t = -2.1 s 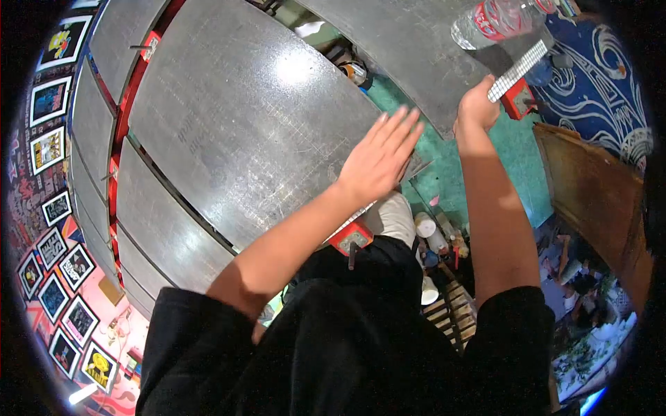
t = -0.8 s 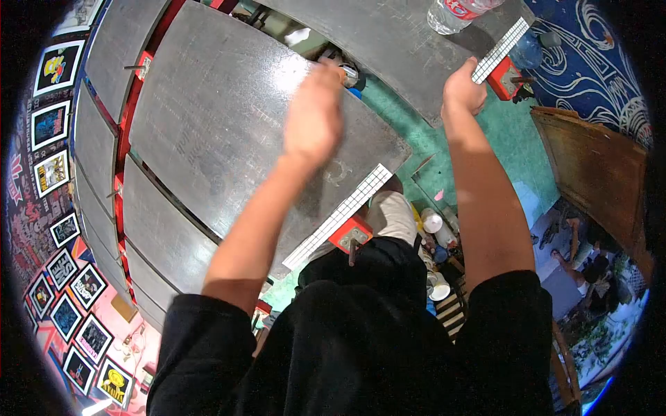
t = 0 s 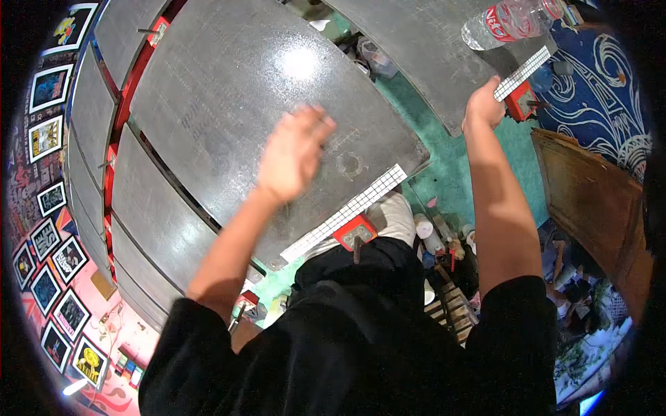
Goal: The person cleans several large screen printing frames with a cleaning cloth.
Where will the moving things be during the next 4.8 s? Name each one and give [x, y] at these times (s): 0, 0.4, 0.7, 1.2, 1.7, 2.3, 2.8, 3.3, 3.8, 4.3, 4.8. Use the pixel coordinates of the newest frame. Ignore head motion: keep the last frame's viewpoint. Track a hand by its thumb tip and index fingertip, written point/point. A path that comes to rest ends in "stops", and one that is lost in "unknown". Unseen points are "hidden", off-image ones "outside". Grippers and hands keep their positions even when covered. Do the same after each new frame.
left hand: [313, 148]/[328, 122] [374, 104]/[390, 81] [404, 126]/[420, 102] [229, 3]/outside [176, 107]/[171, 90] [170, 134]/[162, 117] [243, 190]/[245, 166] [304, 152]/[313, 120] [300, 180]/[310, 151] [308, 189]/[315, 160] [287, 135]/[292, 107]

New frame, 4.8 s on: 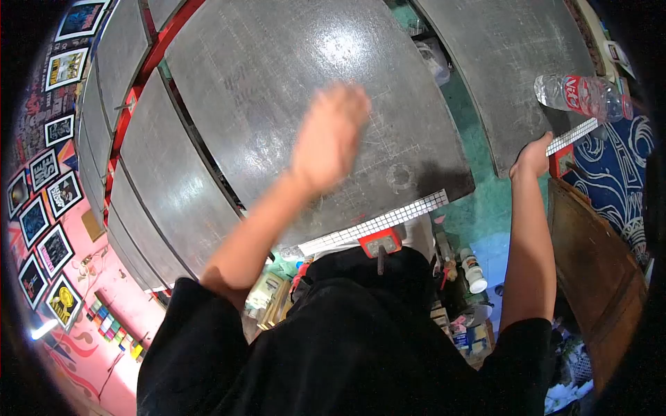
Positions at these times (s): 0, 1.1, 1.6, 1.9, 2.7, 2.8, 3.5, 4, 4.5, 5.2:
left hand: [349, 131]/[363, 104] [393, 217]/[416, 195] [442, 204]/[471, 183] [343, 238]/[369, 220] [314, 47]/[324, 19] outside [439, 96]/[447, 72] outside outside outside

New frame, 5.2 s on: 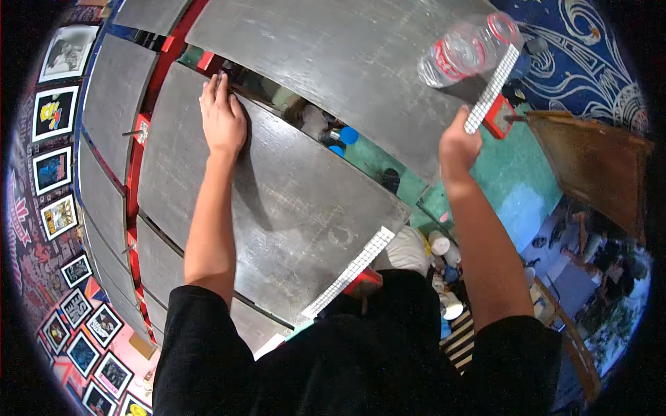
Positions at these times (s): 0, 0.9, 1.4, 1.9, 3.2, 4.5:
left hand: [231, 99]/[228, 79] [318, 155]/[327, 130] [165, 154]/[154, 147] [179, 220]/[166, 209] [178, 209]/[169, 197] [145, 182]/[134, 179]

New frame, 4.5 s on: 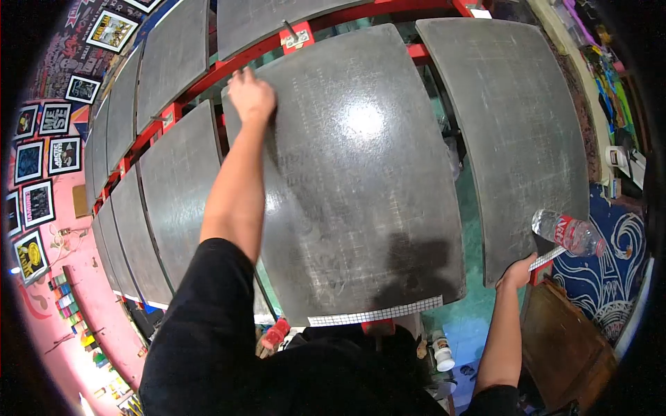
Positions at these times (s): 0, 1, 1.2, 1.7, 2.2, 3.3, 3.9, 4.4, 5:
gray cleaning cloth: hidden [458, 135] hidden hidden hidden hidden [382, 114] hidden hidden
left hand: [255, 82]/[245, 68] [438, 156]/[457, 137] [378, 50]/[384, 33] [394, 40]/[398, 22] [453, 270]/[475, 259] [460, 254]/[474, 250] [385, 103]/[392, 82] [449, 204]/[469, 190] [446, 202]/[466, 188]
right hand: [536, 250]/[523, 260] [536, 253]/[525, 257] [535, 255]/[522, 260] [537, 252]/[524, 258] [536, 251]/[524, 259] [536, 253]/[522, 260] [536, 253]/[521, 260] [513, 288]/[508, 285] [469, 311]/[474, 298]

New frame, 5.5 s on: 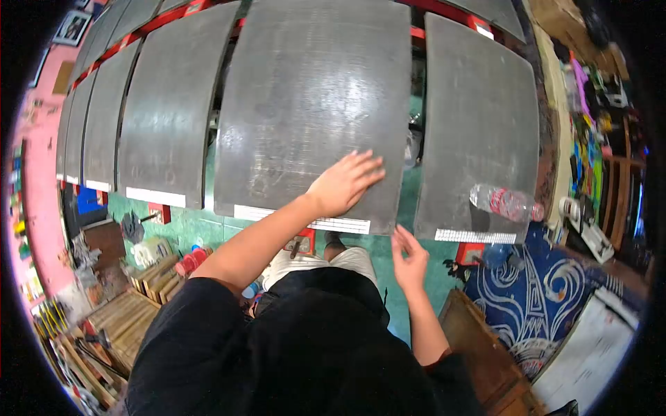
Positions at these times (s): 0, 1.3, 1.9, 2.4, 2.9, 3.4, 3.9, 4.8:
gray cleaning cloth: hidden [250, 227] [191, 279] [159, 274] [161, 255] [174, 246] [172, 262] [174, 256]
left hand: [363, 190]/[382, 172] [250, 241]/[254, 184] [186, 282]/[183, 280] [160, 280]/[160, 280] [155, 256]/[154, 254] [164, 245]/[166, 242] [182, 265]/[174, 255] [171, 268]/[165, 265]
right hand: [393, 243]/[397, 228] [275, 241]/[250, 214] [193, 273]/[179, 266] [161, 274]/[156, 267] [202, 276]/[194, 254] [201, 279]/[193, 260] [170, 273]/[170, 265] [183, 246]/[186, 243]

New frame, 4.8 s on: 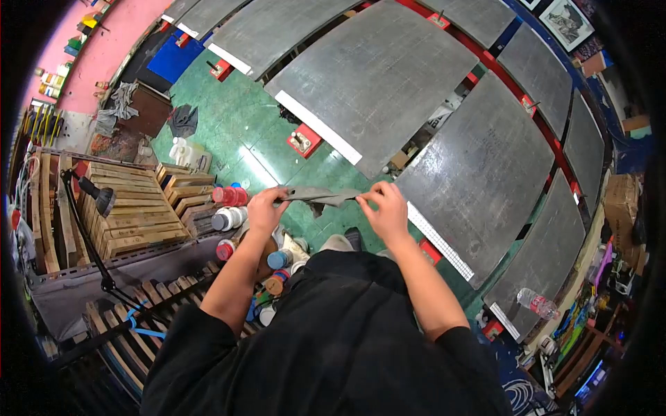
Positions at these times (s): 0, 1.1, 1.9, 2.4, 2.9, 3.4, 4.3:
gray cleaning cloth: [318, 198] [345, 205] [353, 220] [462, 238] [547, 162] [466, 140] [513, 100]
left hand: [284, 202]/[282, 194] [320, 211]/[326, 203] [318, 213]/[336, 209] [459, 246]/[460, 237] [367, 211]/[359, 212] [360, 209]/[374, 203] [368, 195]/[377, 193]
right hand: [359, 201]/[365, 201] [372, 216]/[376, 211] [379, 247]/[381, 224] [454, 262]/[463, 231] [542, 163]/[547, 162] [476, 150]/[469, 134] [513, 109]/[513, 100]

